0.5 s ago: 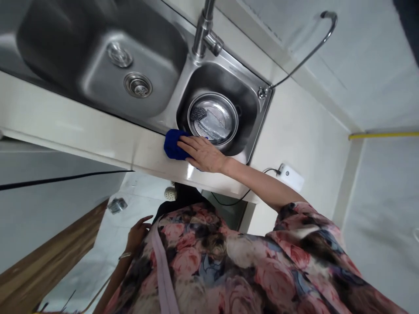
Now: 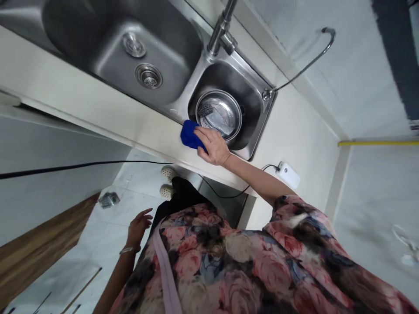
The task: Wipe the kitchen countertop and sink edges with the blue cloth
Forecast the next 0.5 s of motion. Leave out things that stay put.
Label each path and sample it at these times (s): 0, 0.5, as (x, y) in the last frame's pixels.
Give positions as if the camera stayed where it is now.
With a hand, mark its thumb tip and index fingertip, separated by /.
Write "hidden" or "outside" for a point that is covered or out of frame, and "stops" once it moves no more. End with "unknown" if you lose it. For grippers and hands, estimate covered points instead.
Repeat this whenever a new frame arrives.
left hand: (149, 216)/(151, 210) (155, 222)/(158, 215)

